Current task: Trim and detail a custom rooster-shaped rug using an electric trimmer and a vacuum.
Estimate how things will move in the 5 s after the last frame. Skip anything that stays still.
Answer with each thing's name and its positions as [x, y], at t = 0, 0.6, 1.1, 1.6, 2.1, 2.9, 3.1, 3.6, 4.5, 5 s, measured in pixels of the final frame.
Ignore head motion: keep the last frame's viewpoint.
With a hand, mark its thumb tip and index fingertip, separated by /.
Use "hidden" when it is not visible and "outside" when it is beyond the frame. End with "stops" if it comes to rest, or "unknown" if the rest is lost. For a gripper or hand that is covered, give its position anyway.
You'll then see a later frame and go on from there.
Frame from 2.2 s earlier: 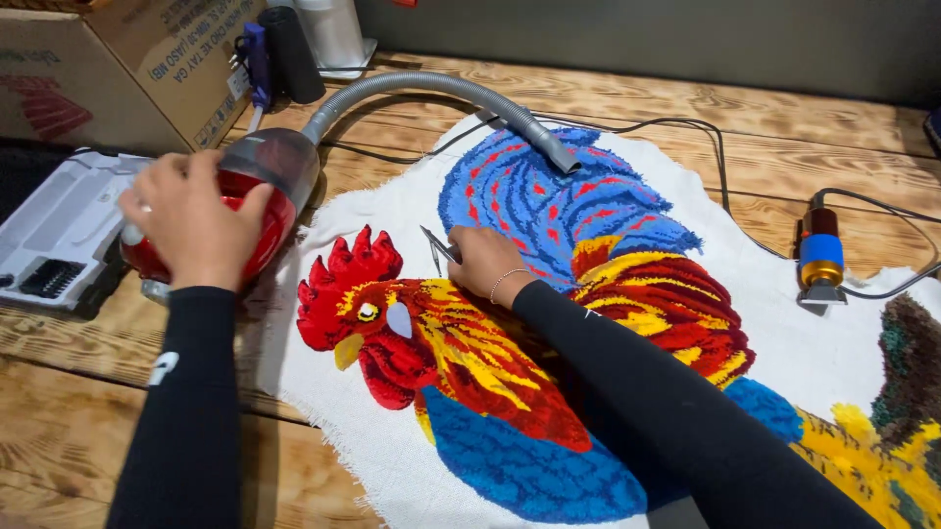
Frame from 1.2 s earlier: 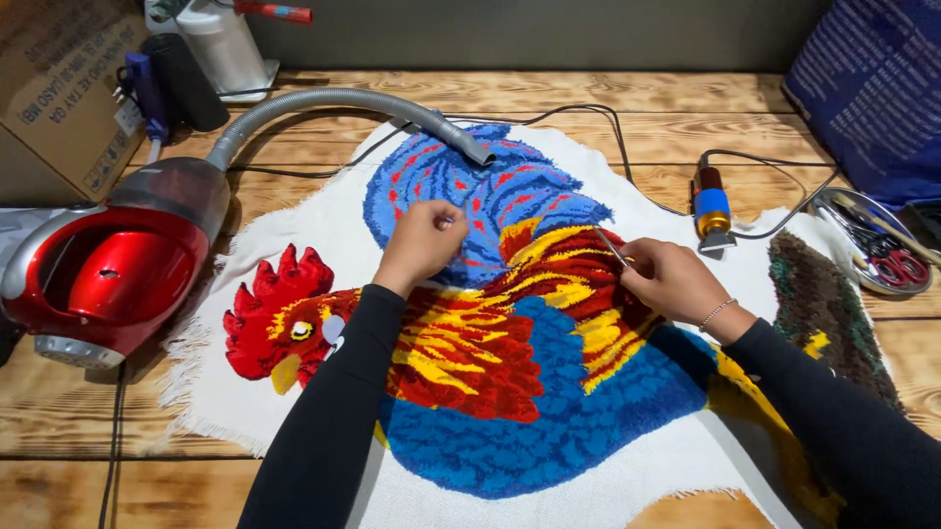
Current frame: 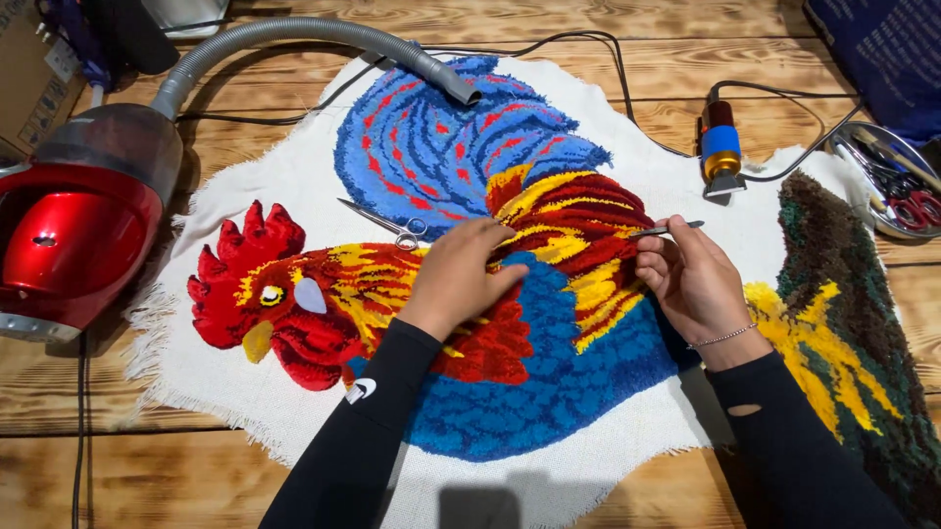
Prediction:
thin metal tweezers: [666, 229] [672, 261] [673, 256] [668, 286] [644, 300] [615, 305] [614, 305] [619, 299] [615, 300] [651, 265]
left hand: [517, 262]/[503, 231] [558, 316]/[523, 233] [578, 327]/[536, 243] [562, 306]/[543, 244] [569, 311]/[548, 243] [564, 302]/[539, 241] [564, 302]/[540, 242] [564, 303]/[539, 243] [563, 302]/[540, 243] [587, 328]/[566, 252]
right hand: [678, 219]/[661, 229] [656, 267]/[653, 257] [651, 264]/[654, 252] [648, 297]/[653, 280] [621, 311]/[623, 297] [597, 315]/[599, 304] [595, 317]/[596, 306] [598, 311]/[598, 303] [595, 315]/[599, 300] [625, 278]/[631, 267]

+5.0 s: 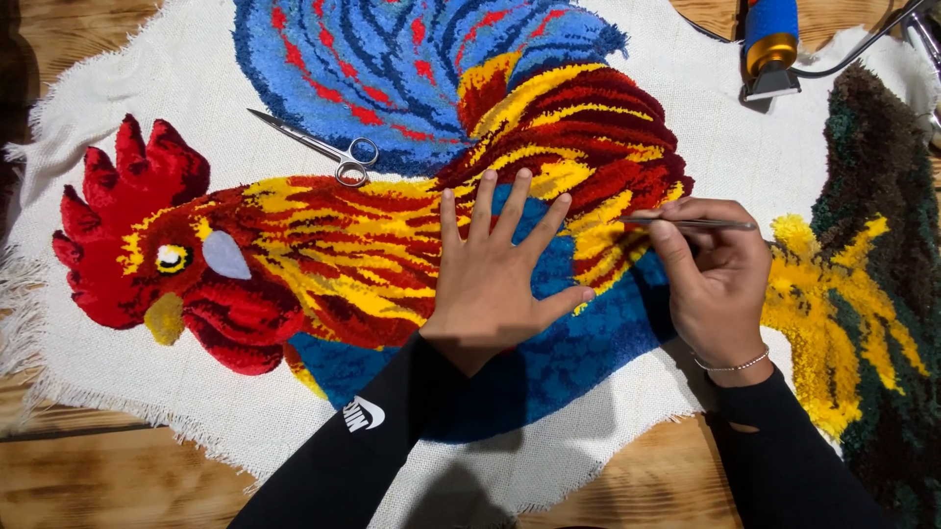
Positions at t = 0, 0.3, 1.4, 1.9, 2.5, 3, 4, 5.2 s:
thin metal tweezers: [688, 222] [632, 262] [632, 260] [638, 260] [635, 260] [662, 237] [636, 258] [656, 234]
right hand: [648, 235]/[657, 221] [604, 278]/[606, 263] [607, 275]/[609, 261] [609, 274]/[614, 255] [608, 271]/[609, 255] [629, 252]/[636, 238] [613, 264]/[614, 251] [627, 244]/[630, 230]

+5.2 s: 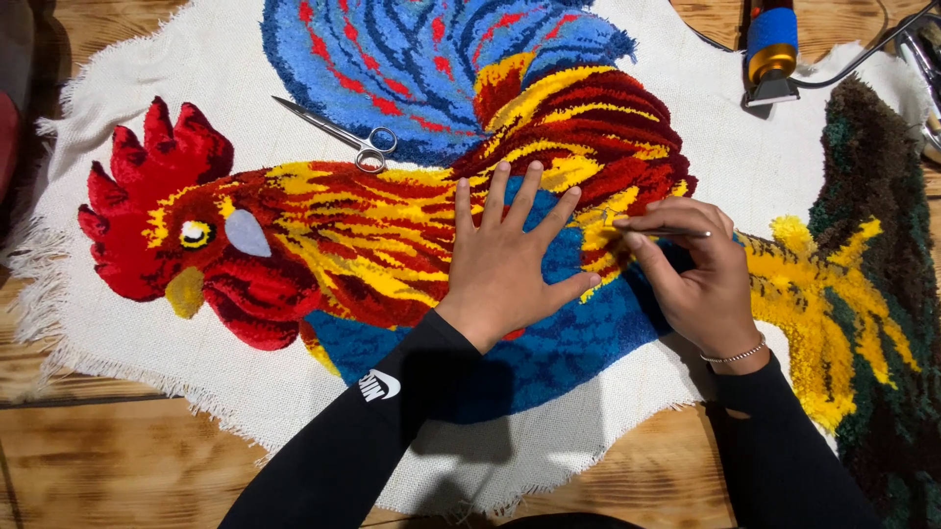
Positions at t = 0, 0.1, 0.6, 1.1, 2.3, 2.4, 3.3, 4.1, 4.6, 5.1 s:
thin metal tweezers: [662, 231] [648, 248] [655, 241] [635, 252] [679, 221] [667, 223] [653, 241] [662, 224] [689, 214] [711, 214]
left hand: [595, 281]/[576, 189] [596, 281]/[578, 189] [595, 280]/[577, 188] [594, 279]/[576, 187] [595, 281]/[577, 189] [595, 281]/[575, 188] [594, 282]/[577, 189] [598, 282]/[576, 186] [585, 245]/[593, 194] [602, 193]/[599, 191]
right hand: [633, 240]/[636, 226] [623, 258]/[628, 242] [620, 256]/[624, 243] [611, 267]/[613, 252] [646, 234]/[654, 219] [638, 229]/[646, 216] [626, 255]/[632, 242] [635, 234]/[641, 219] [660, 221]/[674, 205] [678, 216]/[688, 200]

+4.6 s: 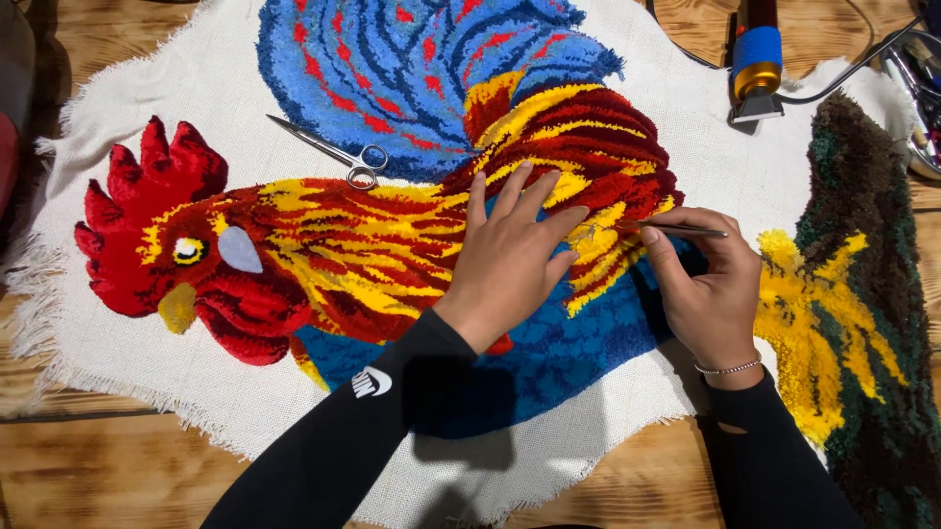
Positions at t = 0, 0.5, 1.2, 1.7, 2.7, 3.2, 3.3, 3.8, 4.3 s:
thin metal tweezers: [672, 228] [693, 228] [623, 264] [625, 266] [618, 269] [620, 267] [623, 266] [640, 263] [617, 267]
left hand: [573, 258]/[580, 208] [589, 207]/[586, 206] [560, 265]/[571, 203] [561, 264]/[568, 192] [564, 266]/[568, 191] [564, 274]/[572, 196] [569, 283]/[573, 212] [579, 327]/[578, 287] [577, 325]/[581, 287]
right hand: [644, 235]/[658, 219] [661, 230]/[671, 215] [598, 278]/[604, 263] [599, 280]/[603, 263] [595, 285]/[599, 271] [597, 281]/[602, 269] [600, 280]/[605, 268] [614, 274]/[620, 261] [592, 279]/[596, 262]

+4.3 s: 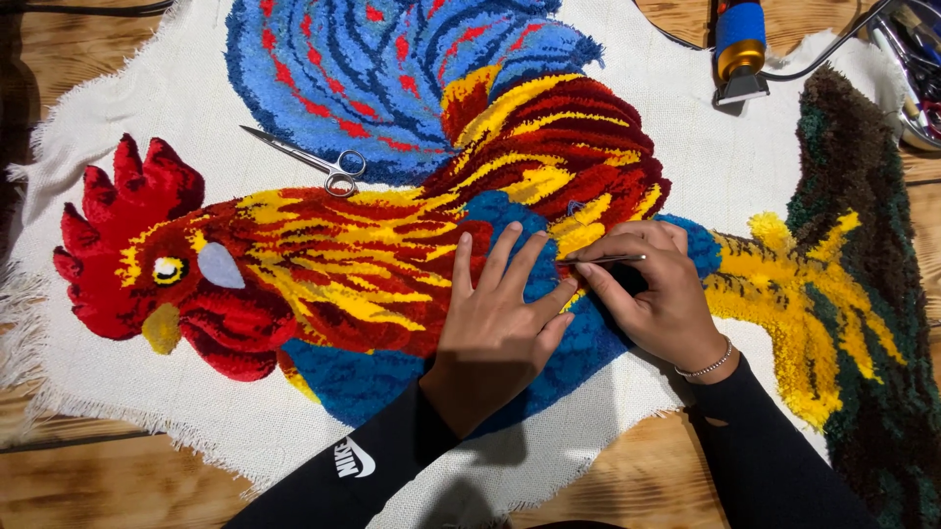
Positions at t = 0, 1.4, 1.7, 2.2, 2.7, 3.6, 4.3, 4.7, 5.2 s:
thin metal tweezers: [604, 260] [607, 260] [619, 251] [622, 259] [604, 265] [606, 262] [654, 229] [607, 263] [645, 240]
right hand: [580, 273]/[583, 255] [584, 275]/[588, 262] [595, 265]/[597, 255] [598, 263]/[603, 249] [585, 279]/[582, 263] [583, 276]/[588, 261] [618, 240]/[623, 229] [584, 277]/[586, 262] [610, 253]/[616, 242]

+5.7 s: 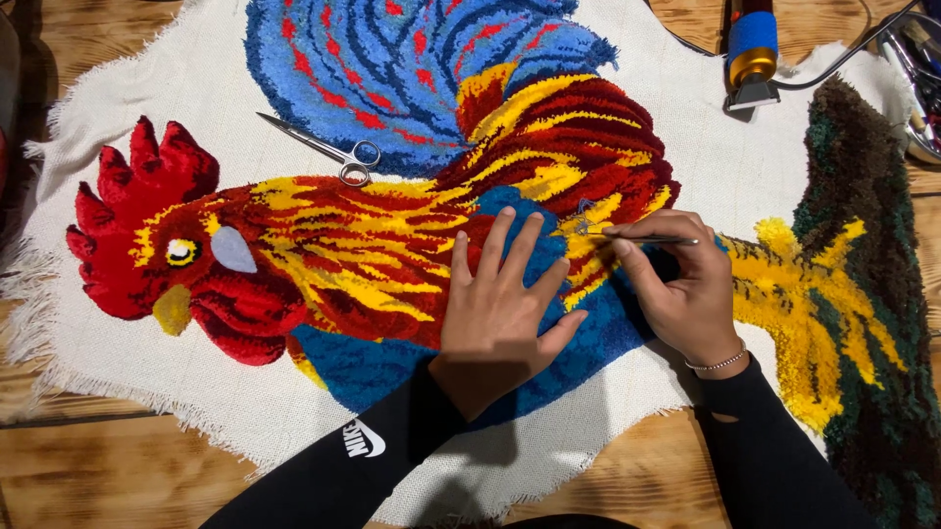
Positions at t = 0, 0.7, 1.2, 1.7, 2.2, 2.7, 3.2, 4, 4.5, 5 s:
thin metal tweezers: [650, 240] [618, 257] [618, 259] [625, 262] [613, 268] [674, 230] [619, 265] stops
left hand: [580, 319]/[564, 266] [583, 318]/[551, 265] [580, 315]/[561, 275] [582, 322]/[565, 284] [586, 326]/[569, 281] [589, 328]/[566, 285] [575, 311]/[555, 257] stops
right hand: [619, 244]/[626, 230] [594, 269]/[596, 256] [594, 273]/[597, 258] [599, 273]/[605, 261] [591, 283]/[595, 268] [637, 240]/[647, 227] [596, 279]/[600, 264] stops

